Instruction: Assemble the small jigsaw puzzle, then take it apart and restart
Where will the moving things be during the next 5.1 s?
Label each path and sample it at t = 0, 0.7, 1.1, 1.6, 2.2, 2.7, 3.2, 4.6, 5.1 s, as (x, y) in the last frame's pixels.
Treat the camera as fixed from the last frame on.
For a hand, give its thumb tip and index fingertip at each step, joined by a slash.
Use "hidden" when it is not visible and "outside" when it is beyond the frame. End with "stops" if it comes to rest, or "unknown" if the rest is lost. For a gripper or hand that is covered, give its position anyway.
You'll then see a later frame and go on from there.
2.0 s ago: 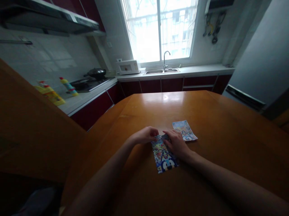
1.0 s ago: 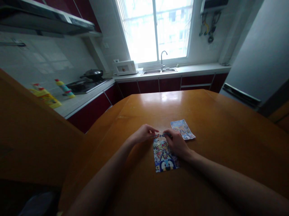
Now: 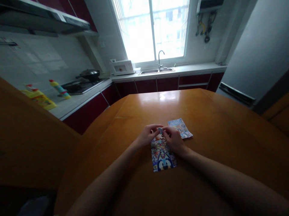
left hand: (161, 131)/(163, 128) (161, 134)/(161, 132) (159, 128)/(161, 126) (161, 130)/(160, 128) (157, 138)/(154, 134) (153, 142)/(155, 140) (154, 142)/(157, 139) (158, 138)/(157, 136) (156, 134)/(158, 132)
right hand: (163, 131)/(160, 131) (163, 132)/(162, 132) (162, 131)/(161, 132) (162, 132)/(159, 133) (166, 133)/(161, 131) (158, 144)/(157, 143) (161, 138)/(160, 138) (162, 141)/(161, 140) (168, 133)/(163, 133)

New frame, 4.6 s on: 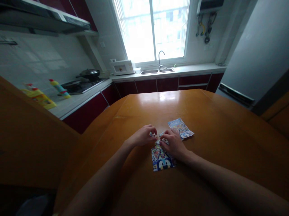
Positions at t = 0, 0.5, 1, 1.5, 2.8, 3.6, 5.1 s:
left hand: (157, 138)/(156, 136) (155, 133)/(157, 132) (159, 150)/(163, 144) (160, 140)/(162, 140) (161, 132)/(162, 133) (158, 134)/(158, 134) (155, 144)/(156, 142)
right hand: (161, 140)/(160, 140) (167, 133)/(163, 133) (169, 143)/(167, 144) (164, 136)/(163, 137) (161, 134)/(162, 132) (165, 132)/(163, 131) (163, 140)/(160, 139)

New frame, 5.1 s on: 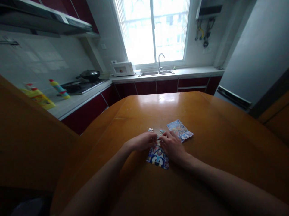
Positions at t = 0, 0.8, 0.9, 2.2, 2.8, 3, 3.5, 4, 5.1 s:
left hand: (154, 146)/(156, 143) (158, 144)/(159, 142) (160, 142)/(160, 140) (151, 154)/(156, 148) (153, 148)/(155, 149) (153, 145)/(152, 148) (156, 145)/(155, 145) (155, 139)/(158, 141) (156, 148)/(155, 147)
right hand: (162, 142)/(159, 141) (165, 141)/(163, 143) (163, 140)/(161, 142) (164, 144)/(161, 145) (163, 159)/(160, 152) (163, 152)/(160, 152) (161, 139)/(159, 142) (162, 138)/(159, 139) (164, 141)/(158, 140)

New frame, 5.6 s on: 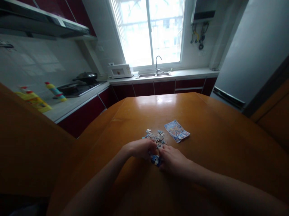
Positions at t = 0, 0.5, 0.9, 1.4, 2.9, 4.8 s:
small colorful jigsaw puzzle: (157, 149) (155, 150) (155, 150) (155, 149) (158, 149) (156, 143)
right hand: (161, 166)/(157, 156) (160, 142)/(157, 144) (159, 141)/(157, 141) (161, 138)/(157, 135) (163, 138)/(159, 138) (160, 155)/(153, 152)

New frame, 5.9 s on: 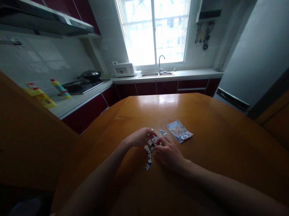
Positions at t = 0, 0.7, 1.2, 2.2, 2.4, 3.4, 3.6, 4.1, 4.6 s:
small colorful jigsaw puzzle: (153, 145) (156, 146) (157, 145) (157, 142) (157, 142) (156, 141) (148, 141) (142, 143) (142, 132)
puzzle reference picture sheet: (179, 131) (179, 131) (179, 131) (179, 131) (179, 131) (179, 131) (179, 131) (179, 131) (172, 130)
left hand: (154, 137)/(157, 139) (159, 139)/(159, 140) (163, 135)/(160, 138) (154, 134)/(153, 134) (154, 129)/(153, 125) (156, 138)/(156, 131) (144, 136)/(147, 130) (139, 139)/(139, 129) (150, 139)/(153, 131)
right hand: (157, 151)/(154, 153) (160, 139)/(159, 141) (160, 134)/(161, 135) (173, 130)/(168, 129) (174, 129)/(169, 128) (170, 132)/(164, 129) (160, 140)/(162, 132) (147, 127)/(148, 122) (173, 136)/(172, 128)

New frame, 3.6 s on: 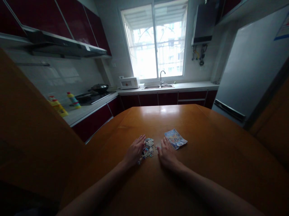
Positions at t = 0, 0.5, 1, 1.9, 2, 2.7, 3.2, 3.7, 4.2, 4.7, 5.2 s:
small colorful jigsaw puzzle: (148, 148) (143, 150) (143, 140) (125, 148) (125, 148) (125, 148) (127, 147) (127, 156) (149, 155) (176, 154) (175, 155)
puzzle reference picture sheet: (175, 139) (175, 139) (170, 139) (139, 141) (140, 142) (140, 142) (140, 142) (162, 138) (201, 136) (212, 138) (212, 138)
left hand: (145, 144)/(147, 138) (140, 146)/(140, 137) (149, 147)/(153, 140) (151, 144)/(152, 136) (163, 145)/(162, 136) (170, 148)/(169, 139) (133, 131)/(134, 129) (135, 143)/(136, 139) (175, 151)/(178, 144) (177, 136)/(181, 137) (170, 145)/(172, 147)
right hand: (158, 147)/(161, 140) (147, 135)/(148, 131) (171, 145)/(170, 137) (171, 140)/(170, 134) (176, 141)/(176, 135) (172, 147)/(172, 138) (144, 155)/(142, 144) (164, 150)/(162, 143) (207, 144)/(204, 141) (195, 142)/(190, 140) (180, 136)/(176, 136)

